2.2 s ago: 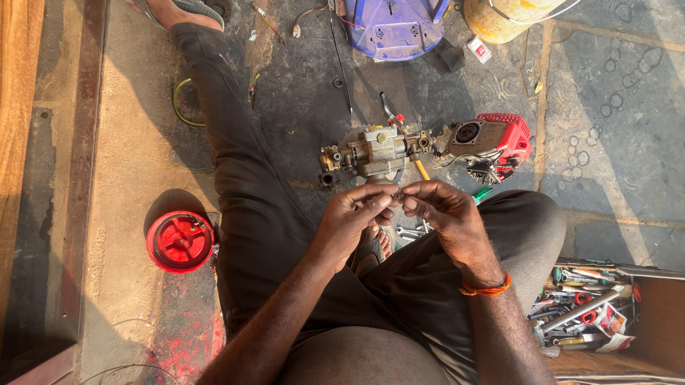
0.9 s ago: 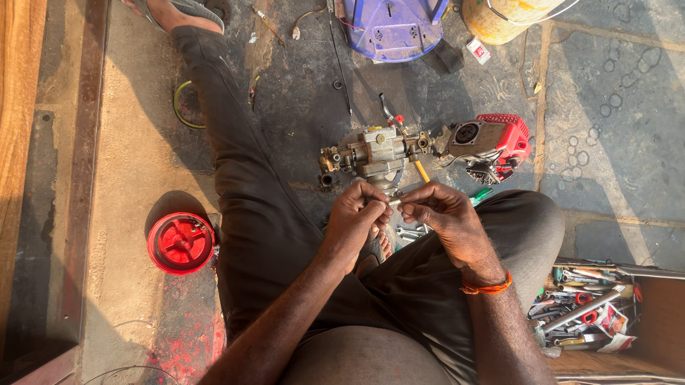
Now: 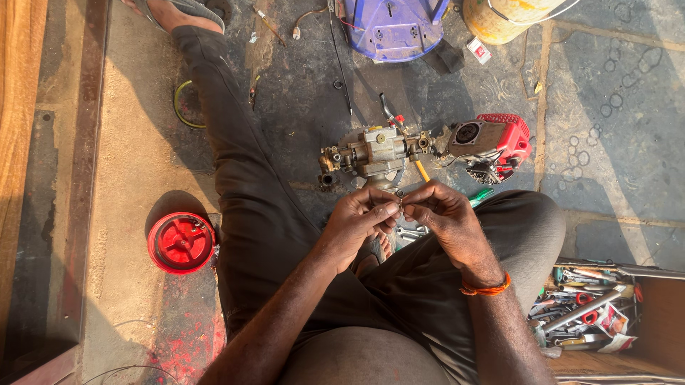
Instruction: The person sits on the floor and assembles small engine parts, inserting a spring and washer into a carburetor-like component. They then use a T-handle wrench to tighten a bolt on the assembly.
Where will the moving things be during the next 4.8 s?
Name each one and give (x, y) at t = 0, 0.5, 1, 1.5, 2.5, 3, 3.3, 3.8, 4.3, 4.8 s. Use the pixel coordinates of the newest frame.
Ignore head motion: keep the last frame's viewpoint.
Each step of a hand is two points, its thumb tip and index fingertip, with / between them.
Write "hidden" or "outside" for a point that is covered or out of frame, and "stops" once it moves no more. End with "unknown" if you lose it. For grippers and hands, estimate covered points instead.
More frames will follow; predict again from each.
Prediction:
left hand: (392, 205)/(398, 205) (393, 206)/(400, 202) (393, 207)/(399, 203) (384, 203)/(388, 203) (381, 206)/(382, 204) (380, 204)/(380, 204) (379, 204)/(378, 206) (378, 202)/(377, 206) (378, 204)/(387, 202) (368, 200)/(387, 189)
right hand: (410, 210)/(407, 203) (417, 206)/(412, 201) (420, 208)/(412, 203) (409, 212)/(409, 205) (412, 208)/(412, 203) (428, 199)/(426, 199) (431, 198)/(429, 201) (432, 197)/(428, 200) (411, 206)/(406, 198) (412, 206)/(408, 197)

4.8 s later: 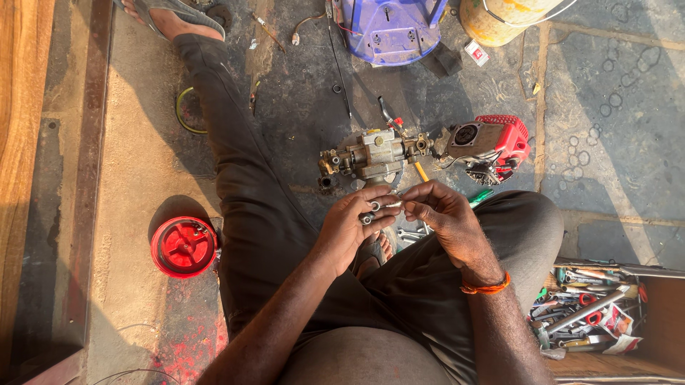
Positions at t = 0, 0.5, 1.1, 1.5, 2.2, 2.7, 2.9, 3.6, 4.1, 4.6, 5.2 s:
small metal piston rod with spring and washers: (392, 204) (379, 202) (373, 208) (371, 209) (380, 206) (377, 208) (373, 211) (374, 212) (388, 210) (390, 205) (375, 212)
left hand: (367, 202)/(386, 191) (368, 210)/(386, 185) (359, 183)/(384, 187) (359, 185)/(386, 190) (370, 212)/(388, 197) (370, 205)/(389, 189) (365, 200)/(388, 190) (367, 189)/(388, 194) (380, 204)/(390, 209) (375, 200)/(387, 204) (368, 191)/(379, 194)
right hand: (411, 208)/(407, 199) (396, 218)/(392, 202) (383, 224)/(378, 207) (373, 236)/(372, 214) (396, 208)/(392, 195) (386, 222)/(387, 209) (382, 226)/(382, 212) (380, 228)/(381, 212) (388, 219)/(390, 202) (393, 217)/(398, 195) (376, 225)/(378, 205)

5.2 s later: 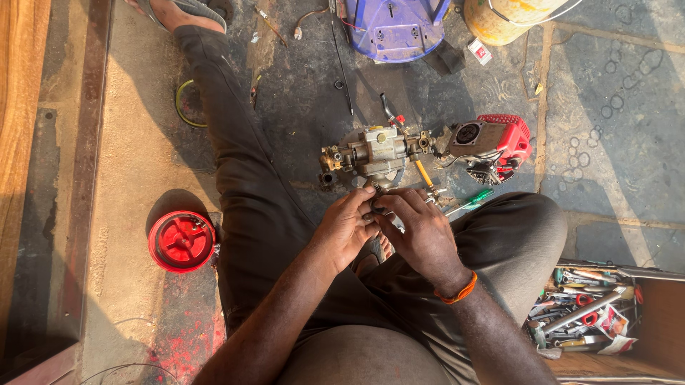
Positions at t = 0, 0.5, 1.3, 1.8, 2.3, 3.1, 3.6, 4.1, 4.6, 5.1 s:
small metal piston rod with spring and washers: (376, 210) (372, 207) (373, 212) (392, 203) (395, 203) (372, 210) (377, 207) (379, 201) (386, 192) (387, 191)
left hand: (368, 188)/(379, 192) (369, 189)/(382, 192) (374, 193)/(385, 193) (384, 202)/(389, 203) (388, 204)/(393, 205) (368, 195)/(380, 196) (372, 191)/(381, 188) (367, 197)/(374, 200) (378, 195)/(385, 199) (380, 187)/(388, 196)
right hand: (377, 223)/(379, 203) (369, 228)/(366, 210) (369, 233)/(372, 214) (397, 212)/(401, 193) (396, 214)/(399, 195) (376, 216)/(382, 205) (375, 216)/(386, 202) (393, 209)/(388, 194) (393, 202)/(397, 186) (395, 209)/(395, 190)

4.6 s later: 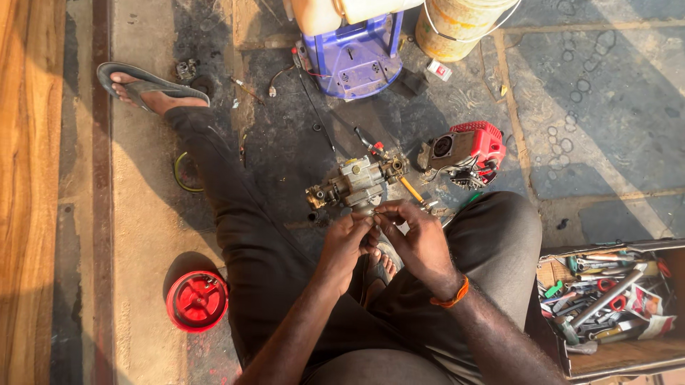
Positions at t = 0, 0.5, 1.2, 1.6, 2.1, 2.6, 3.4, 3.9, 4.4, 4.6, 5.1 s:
small metal piston rod with spring and washers: (375, 216) (374, 216) (379, 218) (370, 221) (365, 221) (384, 219) (379, 222) (382, 226) (384, 227) (381, 221) (381, 214)
left hand: (369, 221)/(376, 223) (368, 212)/(378, 220) (372, 213)/(384, 215) (361, 209)/(375, 211) (351, 206)/(369, 205) (365, 216)/(379, 217) (372, 220)/(386, 225) (379, 234)/(378, 218) (381, 235)/(381, 219) (380, 227)/(379, 216) (382, 222)/(376, 207)
right hand: (381, 225)/(382, 208) (382, 231)/(378, 214) (388, 230)/(386, 216) (382, 229)/(378, 207) (370, 239)/(364, 218) (410, 212)/(406, 206) (382, 235)/(378, 211) (392, 235)/(385, 224) (394, 236)/(392, 224) (391, 233)/(391, 221) (385, 223)/(386, 213)

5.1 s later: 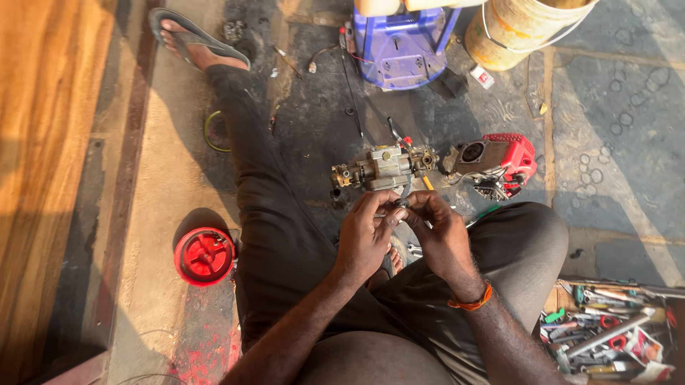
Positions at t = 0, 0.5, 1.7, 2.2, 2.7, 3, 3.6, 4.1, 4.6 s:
small metal piston rod with spring and washers: (401, 205) (400, 208) (387, 201) (349, 180) (356, 171) (353, 177) (337, 159) hidden hidden
left hand: (402, 213)/(398, 197) (393, 198)/(387, 182) (383, 200)/(385, 200) (358, 188)/(350, 184) (357, 184)/(358, 175) (354, 187)/(354, 178) (345, 142)/(358, 151) (295, 173)/(298, 175) (295, 187)/(297, 181)
right hand: (403, 216)/(406, 206) (398, 215)/(396, 187) (394, 215)/(393, 203) (407, 208)/(403, 193) (405, 205)/(401, 201) (396, 205)/(394, 201) (373, 175)/(378, 147) (541, 216)/(567, 202) (555, 231)/(575, 225)

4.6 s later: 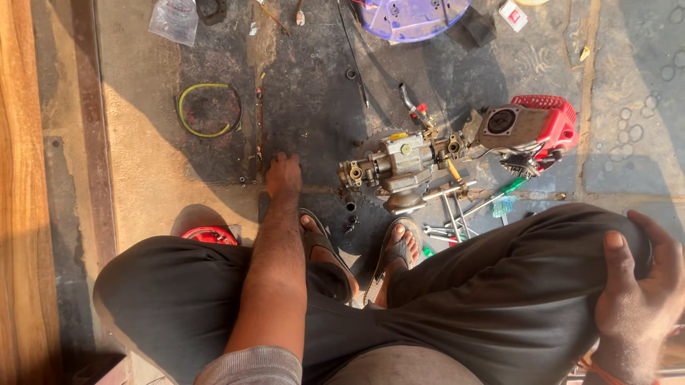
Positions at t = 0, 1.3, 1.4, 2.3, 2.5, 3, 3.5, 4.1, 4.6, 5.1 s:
grey metal pump body with brass fittings: (402, 164) (402, 164) (402, 164) (402, 164) (402, 164) (402, 164) (392, 158) (390, 160) stops
long T-handle socket wrench: hidden outside outside (671, 233) (628, 258) (645, 260) (636, 254) (599, 199) (582, 190) (569, 182)
left hand: (294, 164)/(295, 157) (171, 38)/(189, 53) (136, 65)/(157, 78) (124, 168)/(142, 171) (94, 130)/(112, 134) (415, 123)/(391, 87) (434, 174)/(426, 126) (421, 157)/(428, 146) (415, 165)/(423, 145) (415, 168)/(424, 144)
right hand: (610, 237)/(632, 225) (458, 231)/(440, 224) (470, 235)/(453, 226) (602, 258)/(580, 238) outside/(650, 262) outside outside outside outside/(679, 206) outside/(667, 196)

